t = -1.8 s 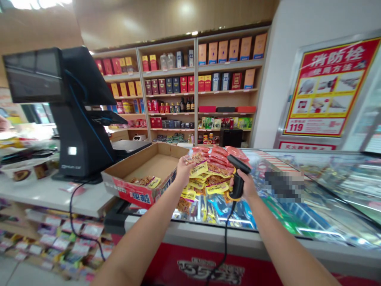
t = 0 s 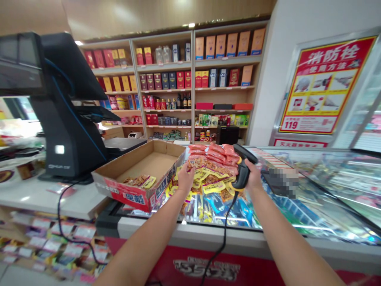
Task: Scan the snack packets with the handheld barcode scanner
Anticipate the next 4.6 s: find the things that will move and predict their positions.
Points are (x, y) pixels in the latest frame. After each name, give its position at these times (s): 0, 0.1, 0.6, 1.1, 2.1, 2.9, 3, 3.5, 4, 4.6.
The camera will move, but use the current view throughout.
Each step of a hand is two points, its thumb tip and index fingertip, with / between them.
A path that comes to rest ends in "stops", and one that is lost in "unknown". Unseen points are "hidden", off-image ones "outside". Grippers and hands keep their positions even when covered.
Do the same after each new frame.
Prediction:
black handheld barcode scanner: (243, 165) (249, 164) (251, 173) (248, 174) (218, 169) (219, 173) (219, 174) (219, 172) (218, 175) (210, 184)
yellow-edged snack packet: (145, 181) (145, 181) (145, 181) (145, 181) (145, 181) (146, 181) (147, 182) (155, 149) (186, 163) (173, 162)
left hand: (193, 168)/(193, 166) (194, 166)/(195, 164) (207, 165)/(208, 163) (181, 211)/(180, 206) (139, 189)/(138, 184) (142, 189)/(149, 175) (141, 189)/(148, 179) (156, 150)/(156, 149) (184, 162)/(183, 163) (183, 169)/(181, 169)
right hand: (244, 159)/(237, 163) (250, 158)/(243, 162) (252, 167)/(245, 171) (247, 168)/(243, 171) (218, 163)/(214, 166) (218, 168)/(214, 169) (217, 168)/(213, 171) (218, 167)/(213, 171) (215, 169)/(211, 173) (205, 178)/(202, 179)

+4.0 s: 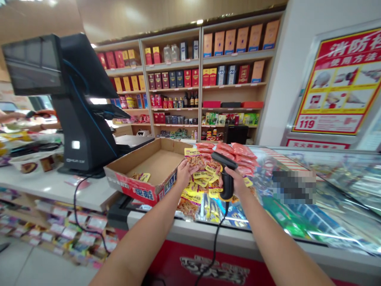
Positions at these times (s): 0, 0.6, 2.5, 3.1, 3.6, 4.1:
black handheld barcode scanner: (227, 174) (219, 183) (242, 165) (239, 166) (236, 167) (235, 168)
yellow-edged snack packet: (194, 160) (181, 159) hidden hidden hidden hidden
yellow-edged snack packet: (141, 177) (141, 177) (141, 177) (143, 177) (154, 152) (201, 155)
right hand: (224, 167)/(220, 171) (213, 177)/(210, 178) (245, 159)/(237, 163) (241, 161)/(234, 164) (237, 161)/(232, 165) (236, 162)/(230, 166)

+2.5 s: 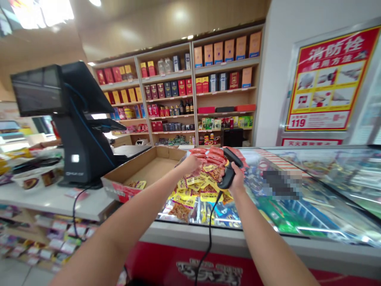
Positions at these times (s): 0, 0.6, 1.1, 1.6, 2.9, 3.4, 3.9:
black handheld barcode scanner: (230, 168) (226, 169) (224, 170) (223, 171) (210, 184) stops
yellow-edged snack packet: (137, 185) (138, 185) (148, 161) (190, 160) (180, 166) stops
right hand: (231, 162)/(225, 165) (228, 163)/(222, 167) (224, 164)/(220, 168) (223, 165)/(219, 169) (204, 181)/(201, 181) (203, 181)/(204, 184) (203, 180)/(205, 184)

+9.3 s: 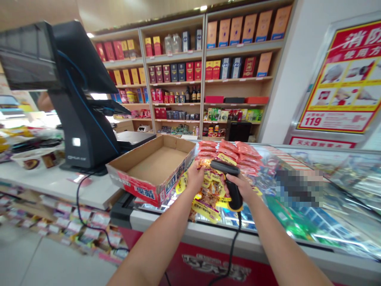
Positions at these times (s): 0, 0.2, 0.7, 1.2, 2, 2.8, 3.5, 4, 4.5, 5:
black handheld barcode scanner: (230, 182) (230, 182) (245, 174) (273, 209) (250, 205) (263, 192) (241, 182) (223, 173) stops
yellow-edged snack packet: hidden hidden hidden hidden hidden (205, 172) (202, 164) (197, 161) stops
left hand: (204, 166)/(206, 163) (204, 167)/(207, 163) (205, 167)/(201, 161) (203, 214)/(200, 183) (220, 199)/(209, 176) (212, 176)/(202, 170) (200, 165)/(199, 164) (196, 162)/(196, 161) stops
right hand: (225, 175)/(223, 181) (225, 175)/(222, 180) (244, 165)/(237, 171) (272, 192)/(266, 196) (243, 188)/(244, 193) (257, 179)/(255, 181) (239, 176)/(234, 177) (217, 169)/(217, 177) (216, 172)/(218, 181) (216, 172)/(217, 180)

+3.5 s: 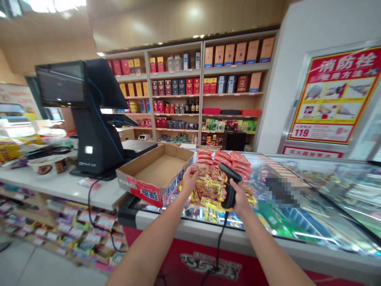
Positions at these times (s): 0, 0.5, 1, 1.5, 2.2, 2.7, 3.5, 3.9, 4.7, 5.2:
black handheld barcode scanner: (230, 184) (217, 177) (216, 180) (216, 179) (186, 179) (220, 172) (220, 177) (222, 176) (217, 182) (217, 181)
yellow-edged snack packet: (199, 170) (195, 168) (195, 169) (195, 169) (148, 175) (147, 181) stops
left hand: (198, 171)/(197, 170) (194, 169)/(194, 167) (195, 170)/(195, 169) (195, 170)/(195, 169) (150, 166)/(146, 156) (202, 172)/(197, 169) (202, 174)/(200, 171) (194, 167)/(193, 166) (198, 173)/(193, 176) (200, 169)/(197, 172)
right hand: (229, 179)/(226, 180) (212, 174)/(212, 181) (211, 177)/(212, 185) (211, 176)/(212, 184) (181, 175)/(181, 180) (216, 168)/(216, 172) (216, 172)/(215, 174) (219, 172)/(218, 175) (214, 181)/(212, 182) (214, 179)/(213, 182)

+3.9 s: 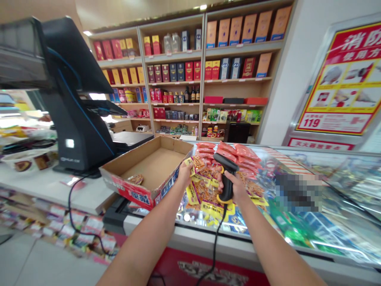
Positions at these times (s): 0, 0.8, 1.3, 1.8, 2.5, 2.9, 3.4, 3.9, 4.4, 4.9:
black handheld barcode scanner: (227, 176) (221, 183) (221, 182) (199, 176) (219, 168) (227, 173) (224, 177) (221, 181) (220, 178) (186, 177)
yellow-edged snack packet: (193, 165) (193, 167) (196, 169) (180, 170) (151, 170) stops
yellow-edged snack packet: hidden hidden hidden hidden hidden (200, 170) (196, 163) (195, 163) (194, 163) (156, 150)
left hand: (193, 163)/(192, 162) (198, 170)/(191, 173) (200, 166)/(196, 169) unknown
right hand: (224, 171)/(222, 174) (217, 183)/(215, 183) (218, 180)/(216, 182) (191, 177)/(194, 181) (213, 164)/(213, 168) (221, 169)/(221, 176) (218, 175)/(217, 180) (215, 179)/(216, 186) (214, 177)/(212, 178) (177, 176)/(179, 179)

